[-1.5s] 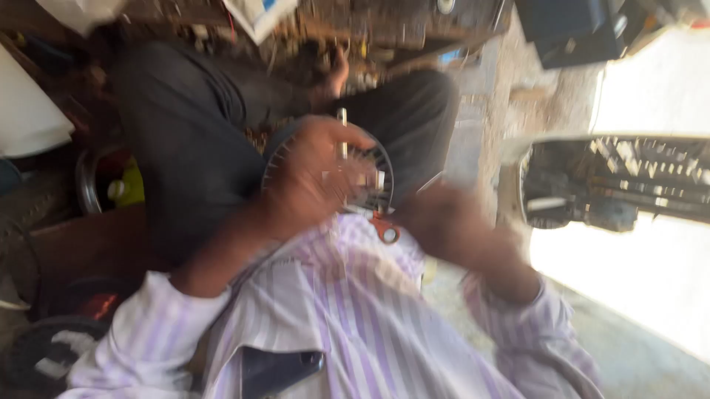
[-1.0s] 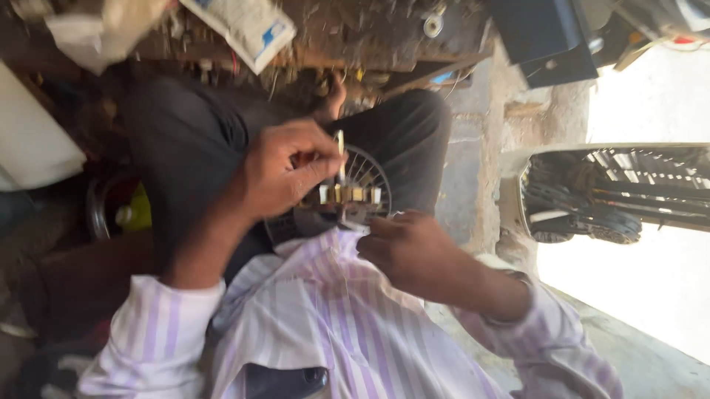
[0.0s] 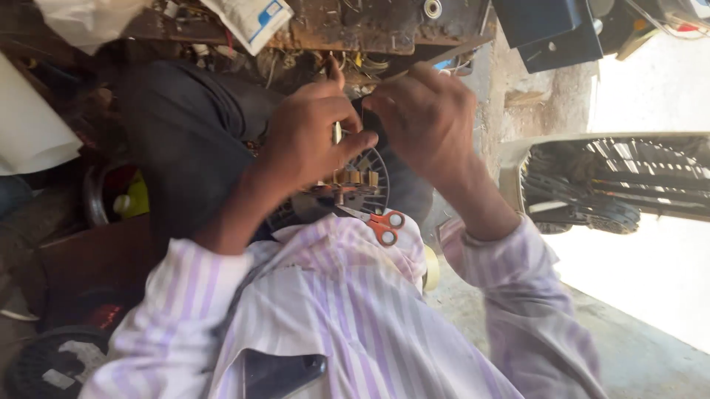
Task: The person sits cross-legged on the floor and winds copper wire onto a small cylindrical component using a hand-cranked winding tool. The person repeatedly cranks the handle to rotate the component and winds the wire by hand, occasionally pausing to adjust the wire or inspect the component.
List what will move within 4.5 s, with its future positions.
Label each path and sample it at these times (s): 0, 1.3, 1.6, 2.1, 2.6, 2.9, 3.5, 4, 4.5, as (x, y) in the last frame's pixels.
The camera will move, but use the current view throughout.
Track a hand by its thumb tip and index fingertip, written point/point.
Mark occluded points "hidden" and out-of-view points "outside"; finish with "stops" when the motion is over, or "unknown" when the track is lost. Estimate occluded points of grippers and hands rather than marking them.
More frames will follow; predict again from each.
motor stator with metal shaft: (351, 178) (356, 181) (341, 188) (358, 179) (355, 172) (341, 186) (332, 186) (355, 187) (346, 183)
thin copper wire: (363, 104) (372, 152) (361, 148) (353, 107) (369, 133) (340, 211) (337, 201) (385, 187) (360, 233)
left hand: (356, 143)/(351, 138) (348, 202)/(345, 196) (364, 159)/(357, 147) (361, 161)/(347, 153) (353, 181)/(356, 161) (349, 169)/(349, 162) (344, 162)/(341, 155) (337, 181)/(337, 179) (343, 165)/(344, 157)
right hand: (367, 148)/(372, 141) (380, 157)/(376, 153) (374, 169)/(376, 168) (364, 129)/(364, 121) (384, 147)/(385, 139) (366, 200)/(363, 194) (352, 209)/(355, 202) (394, 197)/(400, 188) (373, 249)/(375, 242)

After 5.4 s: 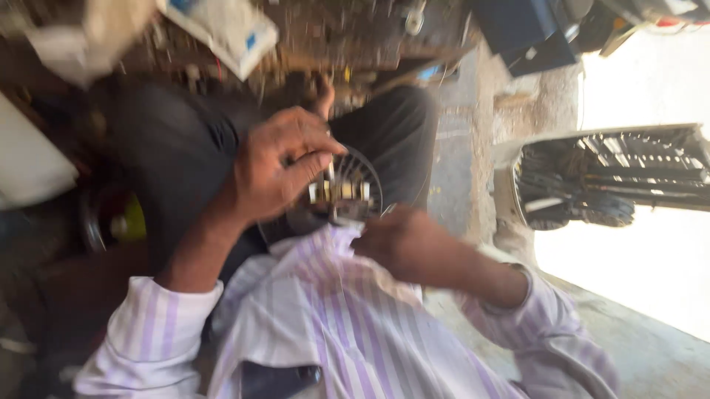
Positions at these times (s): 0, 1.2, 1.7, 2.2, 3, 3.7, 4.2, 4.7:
motor stator with metal shaft: (337, 192) (340, 203) (324, 192) (344, 182) (340, 184) (343, 191) (349, 190) (352, 190)
thin copper wire: (354, 244) (353, 255) (341, 180) (352, 110) (422, 207) (397, 175) (400, 160) (441, 153)
left hand: (336, 174)/(341, 164) (340, 187)/(341, 170) (337, 162)/(340, 153) (339, 156)/(335, 149) (341, 207)/(357, 195) (345, 215)/(351, 205) (364, 217)/(361, 211) (378, 202)/(376, 196)
right hand: (370, 240)/(364, 235) (364, 235)/(372, 234) (359, 184)/(362, 182) (356, 145)/(357, 136) (415, 175)/(441, 172) (399, 166)/(406, 157) (401, 150)/(412, 141) (433, 152)/(453, 142)

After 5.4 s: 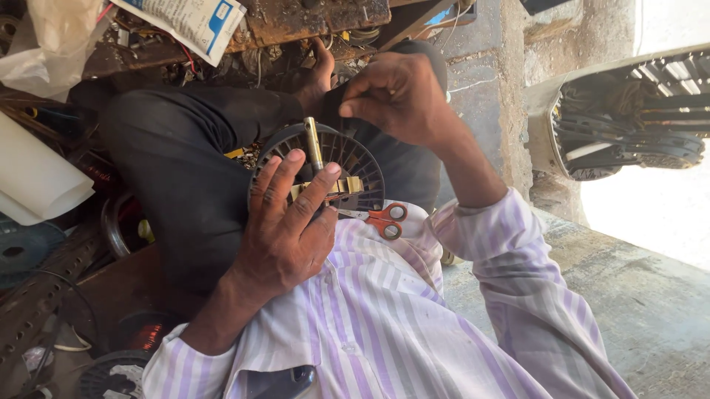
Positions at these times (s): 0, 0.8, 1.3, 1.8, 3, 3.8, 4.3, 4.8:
motor stator with metal shaft: (334, 186) (331, 177) (323, 171) (329, 188) (338, 181) (341, 166) (343, 157) (348, 157)
thin copper wire: (342, 113) (382, 194) (347, 203) (346, 154) hidden (389, 87) (393, 70) (381, 117)
left hand: (334, 211)/(325, 209) (326, 193)/(327, 177) (309, 154)/(313, 146) (330, 210)/(326, 201) (320, 163)/(324, 153) (336, 179)/(326, 163) (341, 177)/(335, 166) (343, 175)/(336, 163)
right hand: (345, 113)/(354, 102) (384, 184)/(383, 183) (346, 217)/(340, 203) (349, 158)/(347, 154) (371, 237)/(369, 231) (369, 185)/(366, 149) (368, 165)/(362, 147) (376, 161)/(364, 127)

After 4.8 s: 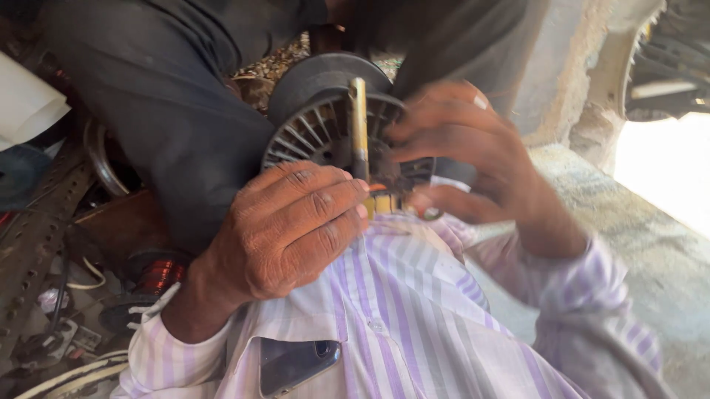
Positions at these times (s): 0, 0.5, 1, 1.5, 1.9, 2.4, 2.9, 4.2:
motor stator with metal shaft: (373, 199) (370, 224) (352, 243) (326, 243) (350, 258) (358, 228) (347, 223) (362, 245)
thin copper wire: (418, 129) (395, 192) (369, 279) (353, 219) (364, 153) (377, 167) (411, 192) (371, 165)
left hand: (364, 221)/(357, 211) (360, 250)/(361, 247) (353, 222)/(355, 209) (371, 206)/(365, 184) (350, 246)/(348, 247) (338, 254)/(347, 244) (332, 246)/(344, 242) (348, 261)/(349, 248)
right hand: (411, 212)/(397, 158) (400, 218)/(399, 199) (389, 268)/(389, 264) (373, 215)/(379, 209) (387, 167)/(384, 154) (397, 180)/(393, 179) (395, 215)/(389, 206) (390, 173)/(392, 165)

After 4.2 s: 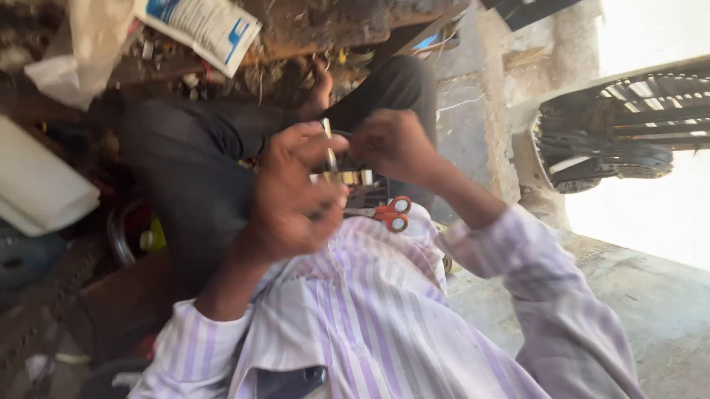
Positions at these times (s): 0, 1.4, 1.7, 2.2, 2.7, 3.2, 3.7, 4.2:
motor stator with metal shaft: (345, 177) (352, 190) (348, 193) (347, 183) (349, 175) (337, 176) (349, 189) (337, 186)
thin copper wire: (349, 147) (385, 164) (351, 129) (342, 125) (359, 142) (384, 156) (379, 228) (356, 228)
left hand: (335, 191)/(336, 181) (353, 213)/(347, 210) (359, 164)/(347, 157) (341, 167)/(332, 156) (336, 189)/(340, 175) (341, 202)/(343, 189) (340, 182)/(342, 172) (340, 176)/(345, 166)
right hand: (364, 153)/(365, 146) (388, 167)/(396, 159) (362, 144)/(365, 143) (361, 139)/(361, 134) (369, 159)/(369, 152) (379, 176)/(383, 167) (373, 229)/(376, 224) (363, 219)/(367, 218)

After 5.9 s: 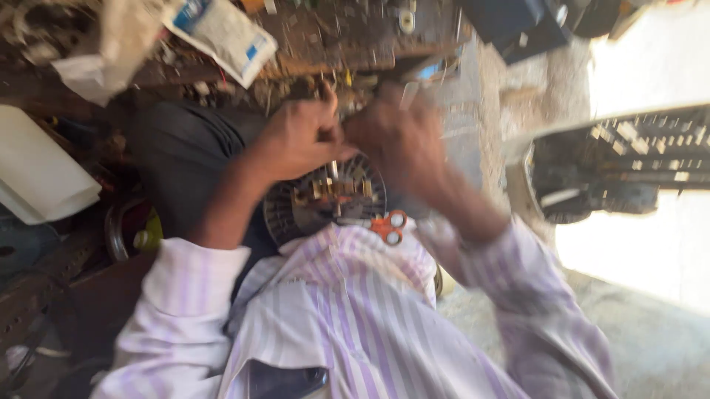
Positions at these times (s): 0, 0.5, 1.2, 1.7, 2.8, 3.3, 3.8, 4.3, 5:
motor stator with metal shaft: (337, 190) (343, 189) (341, 189) (340, 192) (361, 195) (361, 194) (349, 192) stops
thin copper wire: (344, 131) (369, 207) (351, 176) (354, 242) (408, 172) (410, 169) (406, 167) (415, 181) (362, 142)
left hand: (355, 161)/(334, 145) (334, 202)/(334, 196) (328, 166)/(332, 155) (333, 175)/(333, 168) (370, 208)/(377, 196) (372, 207)/(376, 201) (340, 203)/(340, 193) (337, 208)/(341, 195) (352, 161)/(341, 155)
right hand: (342, 157)/(342, 149) (373, 219)/(370, 207) (356, 176)/(362, 168) (368, 258)/(362, 247) (357, 214)/(359, 192) (364, 213)/(359, 190) (360, 199)/(364, 188) (362, 199)/(364, 197) (369, 154)/(370, 153)

